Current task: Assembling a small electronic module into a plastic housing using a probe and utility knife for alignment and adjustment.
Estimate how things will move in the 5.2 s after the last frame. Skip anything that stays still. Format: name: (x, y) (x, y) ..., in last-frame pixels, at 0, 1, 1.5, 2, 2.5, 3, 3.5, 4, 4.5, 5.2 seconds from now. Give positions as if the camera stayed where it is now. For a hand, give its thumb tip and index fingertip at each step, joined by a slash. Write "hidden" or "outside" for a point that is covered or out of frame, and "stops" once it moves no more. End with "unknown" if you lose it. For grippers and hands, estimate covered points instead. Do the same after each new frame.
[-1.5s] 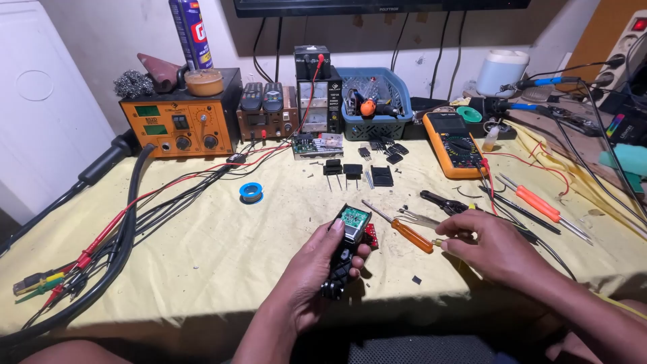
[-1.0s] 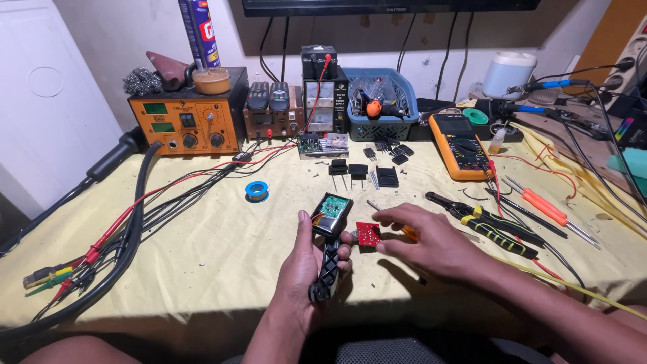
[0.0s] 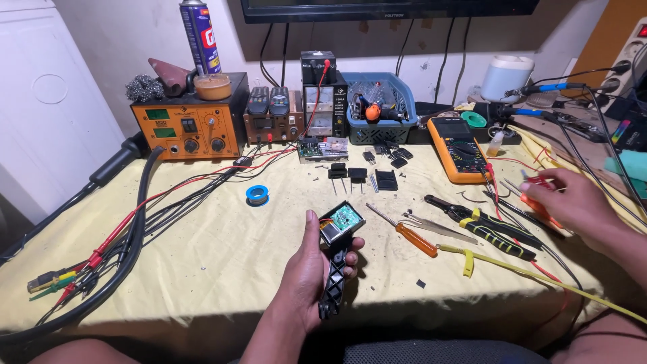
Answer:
small red circuit board: (539, 183) (551, 196) (561, 198) stops
black plastic housing cover: (385, 180) (385, 180) (385, 180) (385, 180) (385, 180) (390, 183) (390, 181) (384, 199) (382, 213) (361, 217)
left hand: (311, 210)/(353, 222) (312, 199)/(351, 214) (333, 202)/(355, 214) (340, 219)/(343, 207) (342, 223)/(342, 203) (332, 215)/(346, 208) (331, 218)/(343, 212) (330, 217)/(343, 214) (334, 211)/(341, 203) (335, 213)/(340, 197)
right hand: (522, 183)/(538, 176) (546, 183)/(572, 174) (371, 242)/(367, 204) (401, 205)/(395, 193) (389, 191)/(385, 162) (390, 193)/(389, 169) (390, 192)/(396, 164) (382, 219)/(393, 181) (376, 230)/(386, 193) (357, 239)/(361, 193)

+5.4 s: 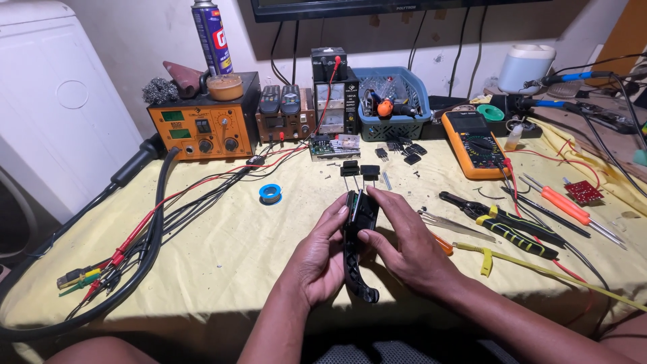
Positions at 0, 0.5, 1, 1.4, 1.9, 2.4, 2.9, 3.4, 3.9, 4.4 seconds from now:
black module housing with curved arm: (353, 238) (354, 239) (356, 240) (355, 241) (353, 247) (351, 247) (351, 245) (360, 249) stops
left hand: (346, 210)/(351, 193) (351, 211)/(354, 194) (356, 214)/(355, 193) (357, 215)/(353, 197) (374, 224)/(360, 197) (353, 219)/(365, 218) (350, 219)/(363, 220) (362, 219)/(367, 206) (361, 221)/(371, 213) (371, 218)/(371, 204)
right hand: (363, 233)/(367, 188) (367, 234)/(364, 194) (369, 234)/(366, 194) (369, 235)/(366, 192) (370, 235)/(365, 198) (372, 231)/(368, 194) (381, 213)/(382, 238) (379, 216)/(374, 225) (376, 212)/(373, 228) (376, 224)/(368, 216)

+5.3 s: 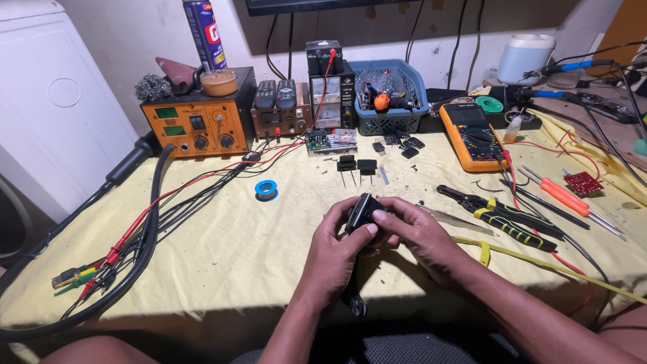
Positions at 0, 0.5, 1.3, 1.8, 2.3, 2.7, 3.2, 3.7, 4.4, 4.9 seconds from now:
black module housing with curved arm: (357, 227) (357, 228) (364, 241) (358, 233) (359, 233) (359, 238) (356, 236) (359, 236) (362, 245) (360, 245)
left hand: (377, 227)/(365, 199) (379, 229)/(372, 201) (376, 218)/(372, 200) (384, 230)/(369, 198) (381, 231)/(377, 199) (382, 234)/(377, 201) (380, 232)/(378, 201) (384, 233)/(376, 200) (367, 218)/(368, 199) (356, 213)/(374, 223)
right hand: (374, 217)/(368, 204) (375, 219)/(367, 211) (374, 219)/(363, 210) (373, 218)/(363, 206) (384, 208)/(373, 211) (387, 211)/(371, 207) (384, 215)/(372, 205) (375, 220)/(367, 214) (378, 215)/(367, 200) (382, 206)/(374, 212)

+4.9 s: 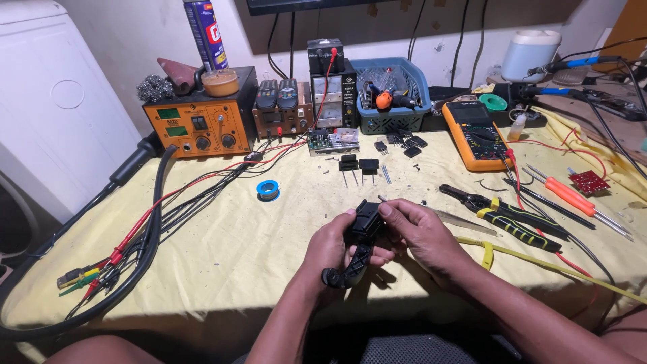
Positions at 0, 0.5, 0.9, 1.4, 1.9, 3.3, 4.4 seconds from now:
black module housing with curved arm: (361, 244) (356, 239) (358, 239) (359, 239) (360, 219) (376, 221) (373, 223)
black plastic housing cover: (366, 218) (357, 204) (358, 204) (362, 204) (351, 192) (362, 205) (360, 206)
left hand: (357, 212)/(376, 222) (341, 205)/(351, 192) (343, 206)/(347, 193) (346, 207)/(352, 194) (337, 204)/(347, 186) (357, 212)/(355, 196) (355, 215)/(350, 198)
right hand: (384, 205)/(375, 211) (364, 216)/(369, 229) (365, 216)/(372, 235) (367, 217)/(376, 234) (360, 204)/(363, 186) (372, 210)/(370, 201) (370, 211)/(369, 203)

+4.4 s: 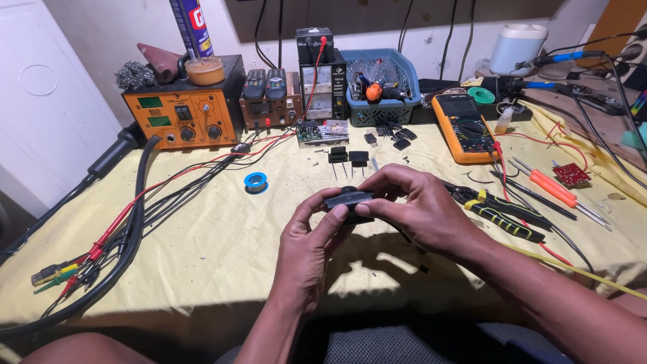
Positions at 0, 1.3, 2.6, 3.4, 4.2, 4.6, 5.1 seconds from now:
black plastic housing cover: (349, 199) (352, 211) (354, 203) (357, 174) stops
left hand: (343, 209)/(339, 191) (342, 198)/(340, 214) (350, 195)/(347, 203) (359, 180)/(341, 165) (361, 175)/(343, 162) (361, 166)/(346, 154) (365, 174)/(348, 149)
right hand: (358, 205)/(358, 196) (364, 199)/(365, 209) (359, 200)/(361, 205) (363, 181)/(365, 169) (361, 173)/(358, 165) (359, 170)/(356, 160) (372, 159)/(372, 176)

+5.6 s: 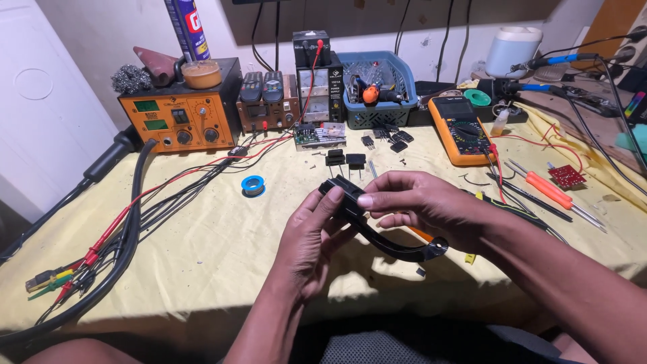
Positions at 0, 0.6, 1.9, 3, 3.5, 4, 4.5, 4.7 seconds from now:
black module housing with curved arm: (362, 222) (349, 241) (341, 233) (336, 241) (335, 239) (333, 238) stops
black plastic housing cover: (348, 193) (348, 205) (383, 206) (380, 239) (381, 240) (376, 234) (375, 240) (370, 231)
left hand: (341, 191)/(343, 186) (346, 200)/(352, 193) (325, 200)/(341, 197) (316, 204)/(334, 196) (309, 204)/(326, 194) (306, 203)/(324, 192) (308, 203)/(327, 197) (307, 202)/(325, 203)
right hand: (358, 202)/(358, 200) (346, 238)/(359, 219) (390, 211)/(397, 202) (348, 234)/(336, 225) (349, 232)/(337, 215) (344, 233)/(335, 215) (341, 239)/(328, 225) (338, 245)/(328, 223)

